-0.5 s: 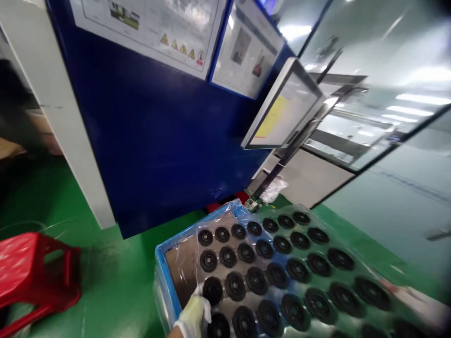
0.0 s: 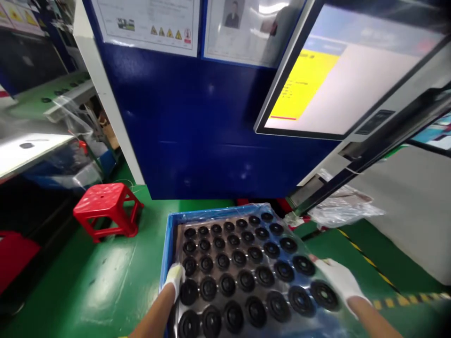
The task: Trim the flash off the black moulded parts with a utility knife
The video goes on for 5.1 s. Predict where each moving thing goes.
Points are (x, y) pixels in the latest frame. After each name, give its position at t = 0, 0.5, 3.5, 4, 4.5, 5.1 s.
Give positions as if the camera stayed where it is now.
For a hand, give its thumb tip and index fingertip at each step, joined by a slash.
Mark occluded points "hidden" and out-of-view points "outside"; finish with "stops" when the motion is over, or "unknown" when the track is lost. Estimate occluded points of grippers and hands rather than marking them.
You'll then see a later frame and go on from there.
clear plastic tray of black round parts: (245, 274) (222, 274) (212, 269) (212, 269) hidden hidden
plastic-wrapped brown cardboard sheet: hidden hidden hidden hidden (242, 266) (225, 261)
right hand: (312, 255)/(318, 268) (283, 271)/(283, 270) unknown

